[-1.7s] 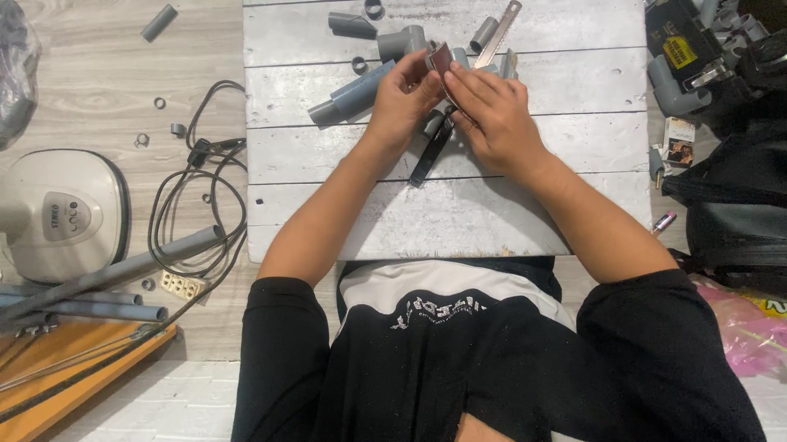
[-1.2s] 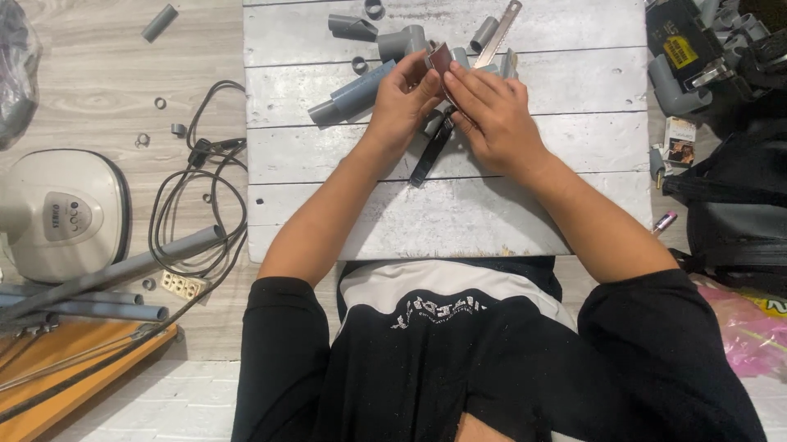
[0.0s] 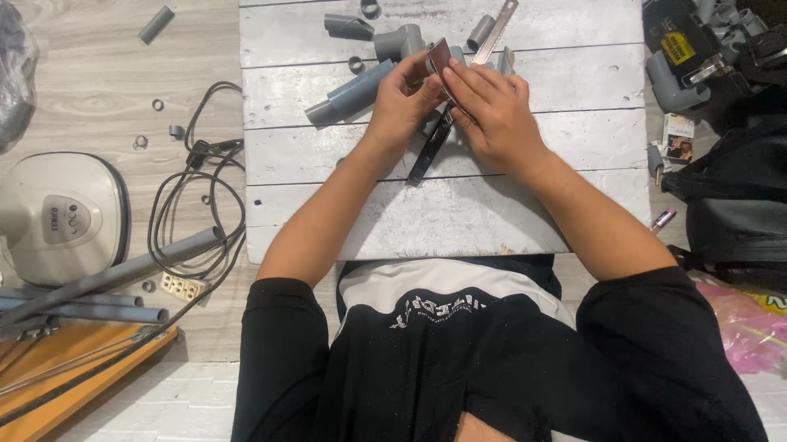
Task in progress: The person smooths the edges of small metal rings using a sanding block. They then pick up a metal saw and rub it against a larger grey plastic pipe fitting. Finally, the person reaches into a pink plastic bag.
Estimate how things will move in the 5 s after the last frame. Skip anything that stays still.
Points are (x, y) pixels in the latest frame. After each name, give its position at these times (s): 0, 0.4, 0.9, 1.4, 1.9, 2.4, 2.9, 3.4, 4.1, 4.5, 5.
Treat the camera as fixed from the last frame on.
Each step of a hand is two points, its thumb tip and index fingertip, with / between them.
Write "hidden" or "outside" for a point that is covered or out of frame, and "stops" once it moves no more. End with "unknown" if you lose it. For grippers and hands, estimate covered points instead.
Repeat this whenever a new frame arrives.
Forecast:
left hand: (442, 81)/(441, 54) (425, 70)/(426, 47) (421, 69)/(419, 43) (424, 68)/(422, 41) (425, 70)/(424, 46) (428, 74)/(427, 47) (428, 74)/(426, 47) (431, 78)/(430, 50) (430, 75)/(426, 49) (426, 73)/(422, 47) (425, 71)/(422, 46)

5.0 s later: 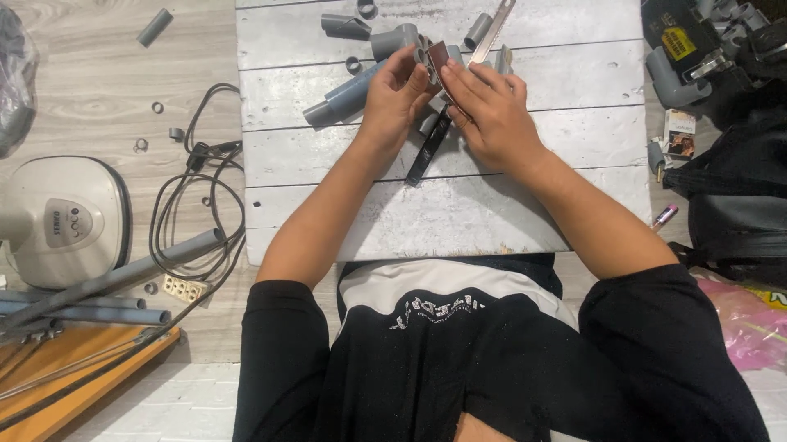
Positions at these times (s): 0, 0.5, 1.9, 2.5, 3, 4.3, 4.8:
cluster of small grey rings: (424, 58) (420, 52) (414, 51) (417, 45) (417, 48) (465, 108) (465, 108)
reddish-brown sanding block: (440, 65) (434, 65) (519, 64) (528, 63) stops
metal saw with black handle: (461, 90) (461, 90) (461, 90) (456, 101) (459, 96) hidden (763, 49)
grey plastic elbow pipe fitting: (455, 55) (455, 55) (455, 55) (455, 55) (455, 55) (483, 27) (492, 34)
left hand: (423, 71)/(421, 46) (421, 69)/(420, 42) (415, 58)/(411, 27) (405, 58)/(410, 26) (396, 55)/(408, 29) (458, 52)/(476, 19) (480, 40)/(473, 17)
right hand: (448, 109)/(442, 70) (446, 111)/(436, 74) (485, 104)/(490, 47) (421, 183)/(413, 166) (421, 182)/(418, 171) (782, 49)/outside (737, 27)/(777, 2)

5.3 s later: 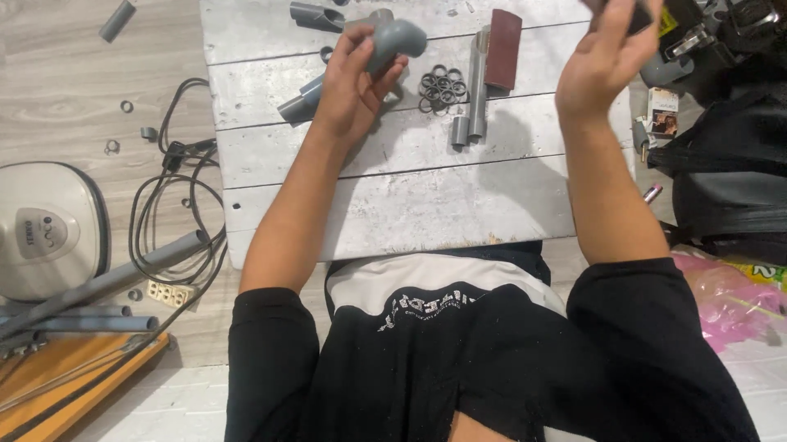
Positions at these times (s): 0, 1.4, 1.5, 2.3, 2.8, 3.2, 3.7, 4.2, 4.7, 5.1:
metal saw with black handle: (615, 10) (381, 50) (374, 53) (373, 73) (373, 74) (378, 57) (377, 65) (378, 65) (384, 51) (374, 64)
grey plastic elbow pipe fitting: (393, 41) (386, 36) (400, 44) (409, 59) (406, 59) (381, 37) (400, 50) (401, 52) (374, 33) (412, 53)
left hand: (367, 41)/(376, 25) (375, 58)/(391, 64) (383, 61)/(394, 70) (387, 58)/(416, 56) (382, 47)/(412, 71) (362, 43)/(393, 53) (377, 46)/(414, 66) (377, 43)/(410, 64) (365, 49)/(390, 47) (385, 49)/(411, 76)
right hand: (604, 7)/outside (455, 71)/(486, 65) (451, 73)/(481, 68) (446, 86)/(456, 67) (445, 85)/(460, 72) (450, 78)/(470, 67) (446, 83)/(465, 74) (444, 81)/(469, 77) (452, 69)/(480, 66) (441, 81)/(467, 72)

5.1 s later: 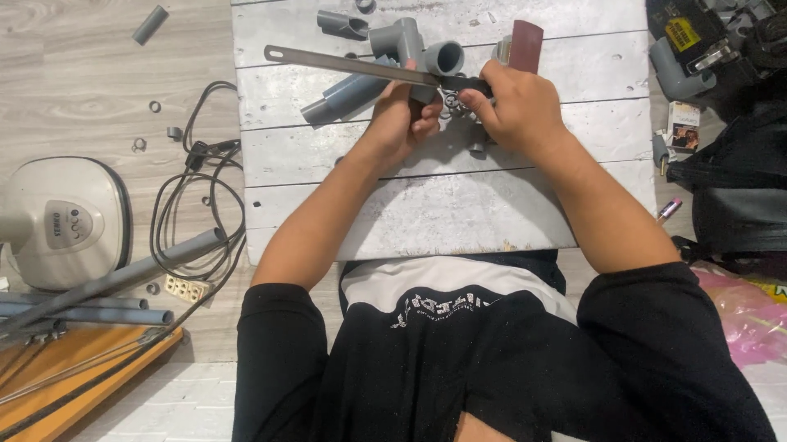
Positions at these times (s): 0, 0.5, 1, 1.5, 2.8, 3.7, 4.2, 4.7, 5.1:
metal saw with black handle: (396, 74) (396, 76) (404, 65) (400, 63) (411, 50) (379, 61) (382, 61) (404, 51) (406, 55)
grey plastic elbow pipe fitting: (437, 65) (436, 67) (411, 50) (418, 51) (375, 28) (430, 57) (434, 57) (394, 33) (406, 37)
left hand: (408, 60)/(432, 86) (406, 59)/(432, 86) (383, 54)/(413, 70) (390, 55)/(418, 70) (356, 45)/(389, 45) (400, 65)/(415, 47) (403, 71)/(422, 57) (374, 51)/(392, 45) (389, 56)/(405, 56)
right hand: (461, 91)/(487, 83) (463, 91)/(487, 83) (471, 84)/(497, 82) (467, 84)/(497, 80) (479, 74)/(501, 76) (459, 89)/(478, 87) (453, 89)/(479, 81) (474, 78)/(499, 75) (474, 77)/(503, 73)

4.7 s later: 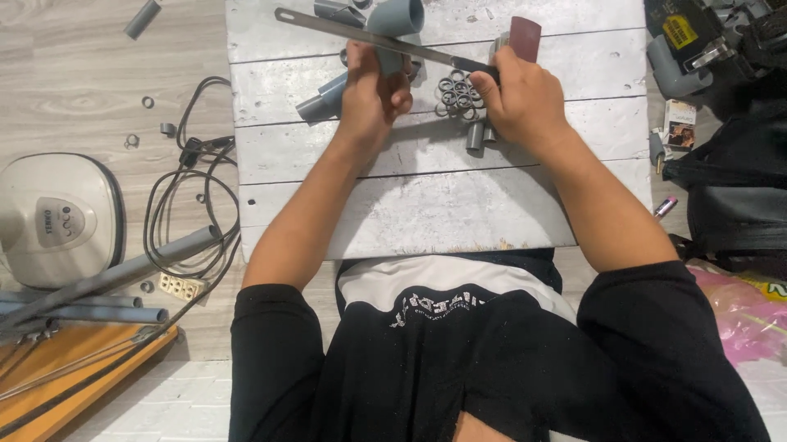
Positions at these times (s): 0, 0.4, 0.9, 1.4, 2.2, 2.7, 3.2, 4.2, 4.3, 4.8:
metal saw with black handle: (401, 47) (403, 51) (411, 63) (402, 74) (412, 58) (402, 54) (391, 53) (398, 43) (407, 38) (407, 39)
grey plastic elbow pipe fitting: (391, 28) (403, 33) (397, 49) (400, 56) (380, 38) (412, 41) (438, 56) (404, 34) (369, 25) (377, 27)
left hand: (370, 46)/(389, 41) (386, 52)/(402, 52) (376, 49)/(407, 65) (390, 52)/(408, 67) (365, 45)/(378, 72) (386, 55)/(413, 72) (407, 65)/(430, 70) (389, 57)/(394, 33) (361, 44)/(366, 18) (366, 45)/(375, 14)
right hand: (471, 75)/(496, 72) (471, 74)/(500, 70) (478, 71)/(507, 64) (466, 82)/(498, 70) (480, 69)/(504, 63) (473, 72)/(498, 77) (465, 84)/(486, 88) (475, 74)/(493, 88) (484, 67)/(501, 80) (482, 69)/(500, 84)

